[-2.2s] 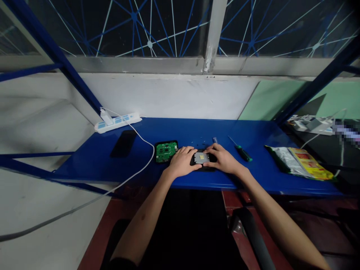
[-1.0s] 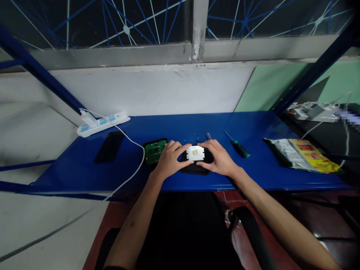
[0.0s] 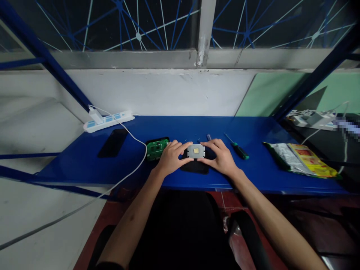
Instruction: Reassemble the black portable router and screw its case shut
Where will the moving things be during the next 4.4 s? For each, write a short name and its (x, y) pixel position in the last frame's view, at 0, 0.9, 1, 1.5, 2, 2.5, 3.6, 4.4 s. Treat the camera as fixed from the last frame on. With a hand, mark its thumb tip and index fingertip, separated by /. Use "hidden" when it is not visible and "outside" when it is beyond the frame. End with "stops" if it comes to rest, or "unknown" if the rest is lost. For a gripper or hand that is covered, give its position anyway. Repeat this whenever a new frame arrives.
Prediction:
left hand: (193, 157)/(192, 143) (201, 156)/(201, 143) (202, 157)/(202, 143) (202, 162)/(203, 145) (192, 158)/(192, 145) stops

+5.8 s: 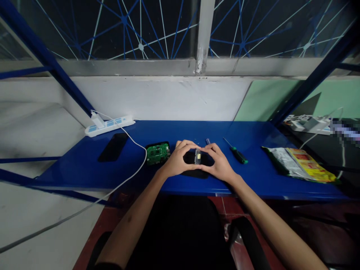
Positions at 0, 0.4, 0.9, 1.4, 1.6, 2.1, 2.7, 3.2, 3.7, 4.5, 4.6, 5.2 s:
red and clear screwdriver: (209, 143) (209, 143) (209, 143) (209, 143) (209, 143) (209, 143) (209, 143) (209, 143) (212, 145) (203, 135) (204, 135) (201, 137)
left hand: (202, 166)/(201, 150) (195, 164)/(193, 149) (194, 164)/(193, 149) (194, 164)/(193, 149) (194, 164)/(194, 150) (193, 166)/(194, 156) (191, 168)/(192, 159) (192, 169)/(194, 159) (197, 182)/(194, 157) (200, 183)/(195, 157) (200, 183)/(195, 156) (199, 180)/(195, 157)
right hand: (198, 165)/(198, 150) (198, 164)/(198, 150) (199, 163)/(200, 149) (199, 164)/(199, 149) (199, 164)/(199, 149) (197, 168)/(200, 155) (197, 170)/(198, 157) (210, 148)/(207, 146) (206, 142)/(210, 137) (207, 130)/(213, 122) (206, 131)/(212, 123) (204, 132)/(209, 126)

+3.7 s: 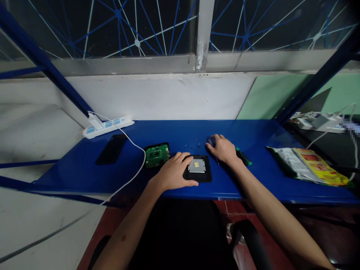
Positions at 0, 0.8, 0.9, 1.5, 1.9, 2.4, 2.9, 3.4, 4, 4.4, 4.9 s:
red and clear screwdriver: (213, 146) (204, 137) (204, 137) (202, 138) (204, 138) (216, 142) (213, 145) stops
right hand: (207, 142)/(211, 138) (208, 130)/(214, 122) (207, 131)/(213, 123) (205, 133)/(210, 126) (207, 132)/(213, 125) (219, 133)/(223, 126) (214, 135)/(218, 127) (213, 137)/(216, 127) stops

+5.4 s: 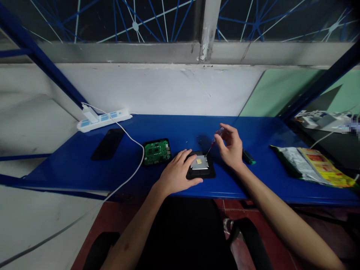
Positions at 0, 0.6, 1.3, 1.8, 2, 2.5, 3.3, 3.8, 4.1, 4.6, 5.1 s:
right hand: (216, 137)/(220, 125) (216, 137)/(219, 125) (216, 136)/(220, 124) (216, 135)/(220, 124) (217, 136)/(220, 124) (214, 141)/(215, 127) (216, 140)/(215, 126) (213, 141)/(213, 130) (219, 139)/(214, 127) (219, 140)/(214, 128) (213, 141)/(212, 131)

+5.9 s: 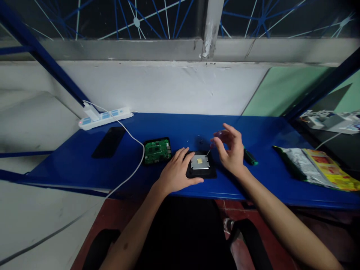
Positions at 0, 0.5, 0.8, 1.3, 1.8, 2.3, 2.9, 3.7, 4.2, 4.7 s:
right hand: (216, 140)/(220, 126) (216, 141)/(215, 128) (213, 141)/(214, 130) (217, 140)/(214, 127) (213, 142)/(214, 131) (212, 141)/(212, 129) (217, 141)/(214, 127) (217, 141)/(214, 128) (213, 141)/(212, 130) (219, 140)/(216, 125)

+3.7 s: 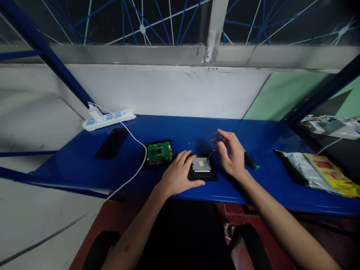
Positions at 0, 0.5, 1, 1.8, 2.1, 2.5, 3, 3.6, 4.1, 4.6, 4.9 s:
red and clear screwdriver: (215, 146) (216, 148) (215, 145) (212, 146) (214, 147) (217, 137) (214, 137) (218, 139) (225, 151) (224, 155) (222, 155)
right hand: (219, 143)/(216, 131) (215, 144)/(215, 133) (221, 143)/(218, 128) (214, 143)/(212, 135) (214, 145)/(213, 134) (221, 137)/(227, 129) (217, 137)/(222, 130) (223, 137)/(230, 129) (233, 143)/(238, 135) (230, 146)/(234, 139) (228, 146)/(232, 138)

